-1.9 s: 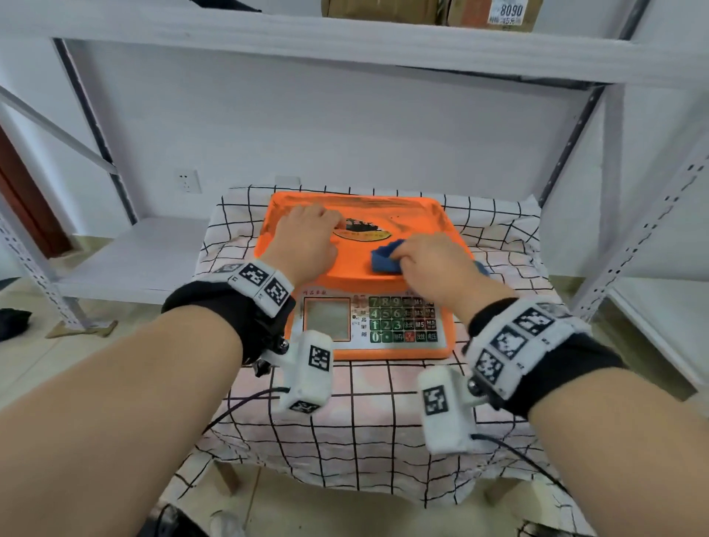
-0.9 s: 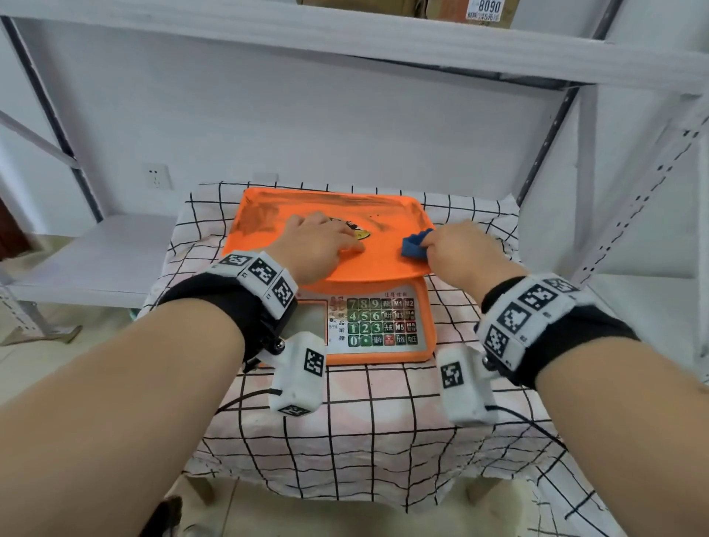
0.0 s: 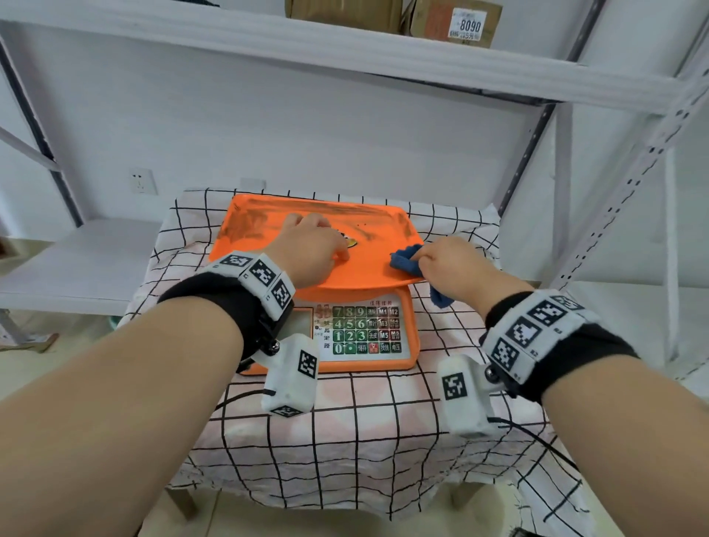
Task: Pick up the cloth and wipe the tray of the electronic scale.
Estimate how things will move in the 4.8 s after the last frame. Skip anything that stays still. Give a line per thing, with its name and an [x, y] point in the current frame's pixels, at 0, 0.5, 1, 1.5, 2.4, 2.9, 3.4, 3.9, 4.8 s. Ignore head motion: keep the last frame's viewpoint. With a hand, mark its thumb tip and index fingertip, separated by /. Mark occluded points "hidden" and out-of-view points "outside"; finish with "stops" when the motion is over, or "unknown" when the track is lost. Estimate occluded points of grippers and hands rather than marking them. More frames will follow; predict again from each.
blue cloth: [414, 265] [392, 240] [356, 261] [289, 256] [337, 236] [268, 251] [310, 239] [253, 236] [236, 229]
left hand: [337, 254]/[351, 260] [332, 246]/[343, 235] [321, 258]/[360, 237] [250, 249]/[267, 220] [219, 225]/[210, 202] [214, 230]/[210, 208] [210, 229]/[206, 211] [185, 235]/[193, 224] [188, 239]/[194, 230]
right hand: [422, 253]/[419, 265] [410, 244]/[404, 255] [374, 262]/[351, 263] [307, 268]/[281, 269] [352, 245]/[340, 243] [288, 252]/[265, 261] [326, 247]/[309, 250] [274, 240]/[255, 251] [258, 240]/[244, 245]

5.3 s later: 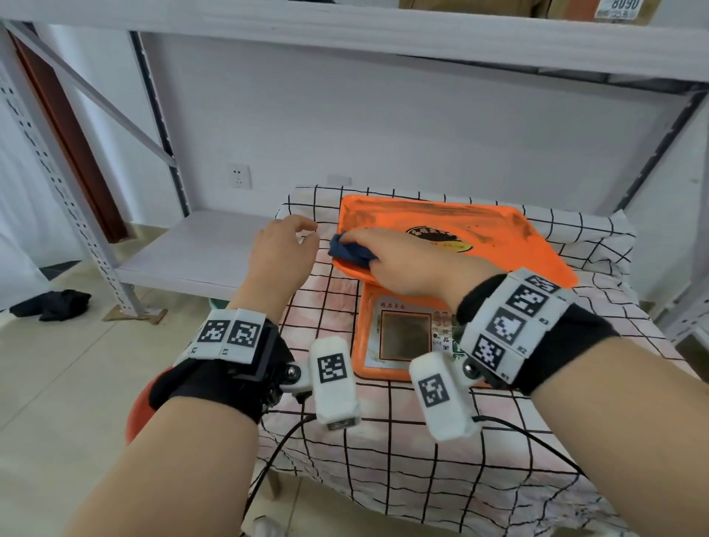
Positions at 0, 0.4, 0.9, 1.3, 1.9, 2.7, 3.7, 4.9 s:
blue cloth: [350, 251] [355, 227] [355, 250] [359, 224] [365, 240] [373, 238] [438, 237] [392, 249]
left hand: [311, 232]/[314, 222] [311, 234]/[315, 225] [315, 235]/[319, 225] [320, 235]/[325, 224] [323, 232]/[325, 224] [328, 230]/[330, 221] [322, 223]/[327, 210] [373, 225]/[379, 213]
right hand: [373, 259]/[340, 256] [376, 232]/[354, 233] [378, 250]/[341, 256] [380, 233]/[350, 235] [389, 246]/[347, 242] [403, 246]/[355, 242] [458, 248]/[423, 252] [407, 253]/[369, 255]

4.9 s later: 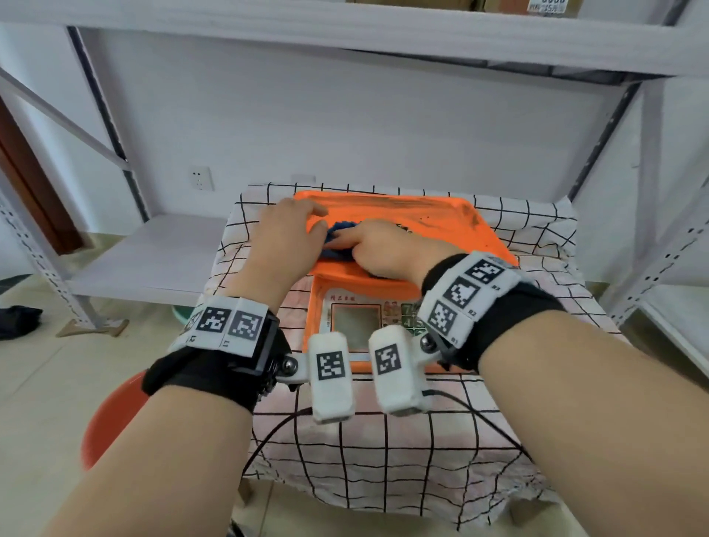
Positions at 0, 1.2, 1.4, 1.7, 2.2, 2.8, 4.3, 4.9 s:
blue cloth: [339, 242] [391, 252] [403, 241] [395, 267] [376, 280] [423, 277] [477, 257] [454, 230]
left hand: [318, 219]/[325, 208] [342, 225]/[346, 210] [357, 230]/[359, 216] [378, 237]/[379, 228] [359, 224]/[364, 214] [407, 239]/[408, 231] [416, 257]/[409, 252] [397, 231]/[394, 228]
right hand: [353, 246]/[317, 250] [418, 258]/[380, 245] [425, 249]/[411, 235] [435, 263]/[396, 262] [397, 286]/[362, 271] [449, 271]/[417, 269] [495, 268]/[487, 273] [448, 255]/[455, 243]

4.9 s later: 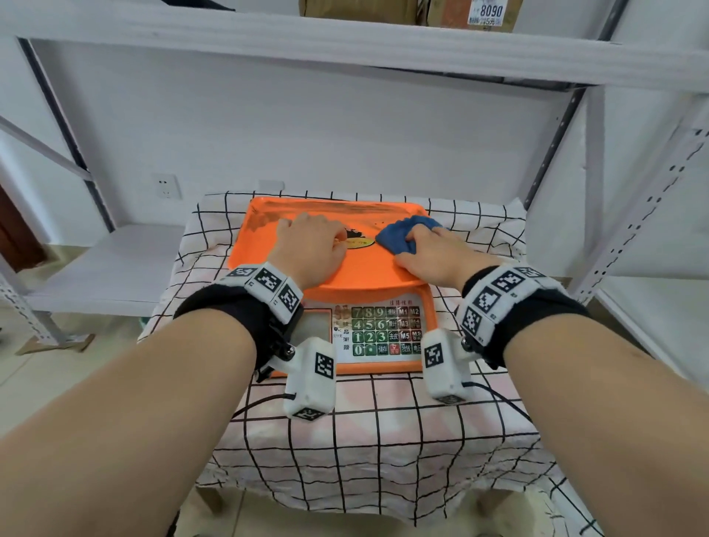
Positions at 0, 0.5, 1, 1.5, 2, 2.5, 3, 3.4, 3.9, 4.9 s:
blue cloth: [403, 234] [408, 255] [406, 229] [404, 247] [401, 224] [408, 247] [391, 239] [354, 237] [372, 220] [366, 225]
left hand: [345, 236]/[344, 233] [339, 235]/[339, 233] [341, 238]/[340, 239] [345, 242]/[339, 240] [346, 244]/[339, 238] [349, 243]/[340, 239] [348, 244]/[339, 238] [336, 242]/[335, 236] [334, 237]/[333, 238] [328, 233]/[328, 235]
right hand: [398, 257]/[407, 246] [394, 255]/[403, 257] [393, 249]/[405, 233] [407, 256]/[418, 264] [408, 231]/[414, 232] [416, 248]/[422, 265] [404, 244]/[396, 244] [371, 250]/[345, 239] [381, 223]/[386, 230] [382, 239]/[382, 239]

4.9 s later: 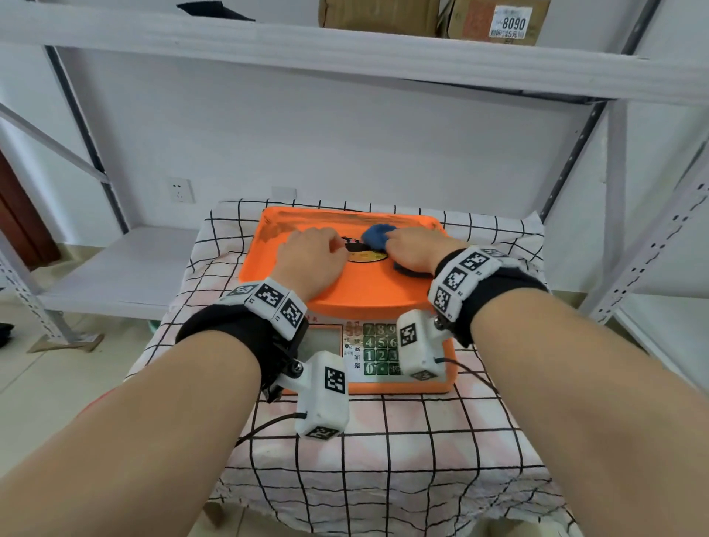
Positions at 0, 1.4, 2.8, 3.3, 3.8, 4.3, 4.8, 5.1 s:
blue cloth: [380, 238] [456, 292] [414, 196] [385, 220] [413, 204] [416, 218] [488, 176] [416, 266]
left hand: [342, 245]/[342, 247] [441, 313]/[449, 277] [358, 177]/[345, 179] [397, 142]/[395, 160] [406, 181]/[386, 175] [400, 188]/[400, 202] [347, 216]/[346, 215] [349, 227]/[353, 231]
right hand: [396, 253]/[396, 252] [458, 322]/[440, 272] [432, 130]/[436, 148] [381, 153]/[391, 189] [427, 161]/[433, 165] [435, 188]/[417, 193] [468, 181]/[464, 209] [416, 244]/[429, 272]

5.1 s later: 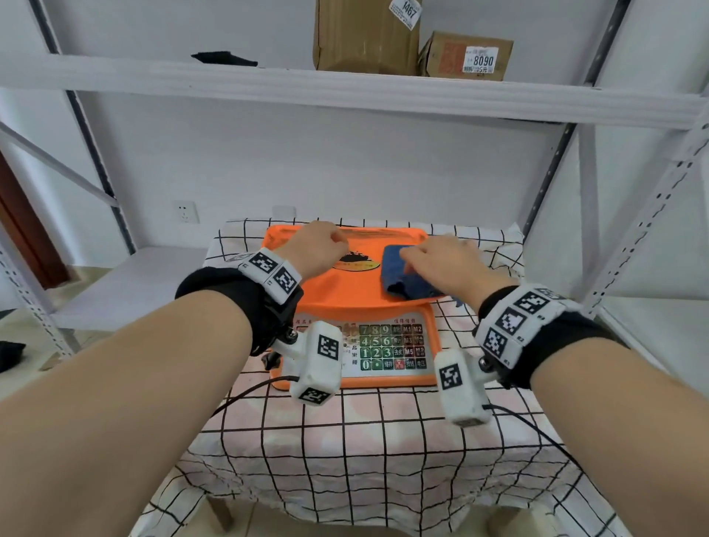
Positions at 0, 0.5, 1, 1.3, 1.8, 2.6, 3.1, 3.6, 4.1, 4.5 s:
blue cloth: [404, 273] [413, 261] [416, 254] [416, 254] [422, 262] [431, 263] [413, 266] [425, 258] [417, 250] [423, 251]
left hand: [344, 241]/[348, 244] [363, 248]/[363, 254] [380, 262]/[379, 261] [381, 264]/[385, 265] [380, 261]/[385, 265] [357, 249]/[371, 254] [360, 247]/[373, 253] [357, 248]/[374, 253] [360, 244]/[370, 251] [362, 249]/[369, 248]
right hand: [403, 254]/[416, 279] [422, 277]/[420, 275] [408, 259]/[426, 268] [429, 267]/[428, 276] [430, 268]/[427, 273] [429, 257]/[427, 268] [415, 266]/[404, 265] [418, 253]/[414, 258] [411, 245]/[411, 244] [419, 248]/[415, 248]

